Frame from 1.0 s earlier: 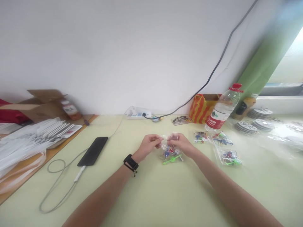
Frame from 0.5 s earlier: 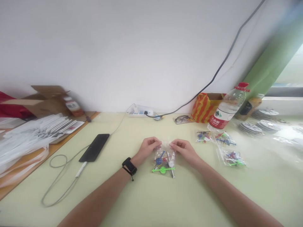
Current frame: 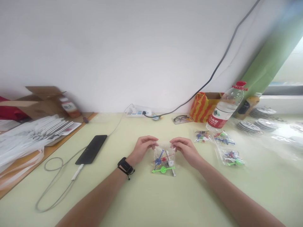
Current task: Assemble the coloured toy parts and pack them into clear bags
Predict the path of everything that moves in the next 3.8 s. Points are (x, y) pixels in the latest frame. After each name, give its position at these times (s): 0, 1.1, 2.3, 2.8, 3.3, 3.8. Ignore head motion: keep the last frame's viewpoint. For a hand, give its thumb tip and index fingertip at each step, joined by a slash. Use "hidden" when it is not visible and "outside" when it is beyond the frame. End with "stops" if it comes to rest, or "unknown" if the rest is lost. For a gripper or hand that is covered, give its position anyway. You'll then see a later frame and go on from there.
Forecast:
clear plastic bag of coloured toy parts: (164, 161) (166, 170) (165, 160) (165, 158) (163, 158) (163, 161)
left hand: (156, 142)/(158, 141) (166, 150)/(167, 150) (160, 145)/(159, 144) (157, 144)/(159, 142) (159, 145)/(159, 140) (163, 147)/(164, 148)
right hand: (174, 143)/(170, 143) (166, 149)/(166, 154) (170, 146)/(171, 149) (173, 144)/(171, 143) (171, 145)/(169, 143) (169, 146)/(169, 148)

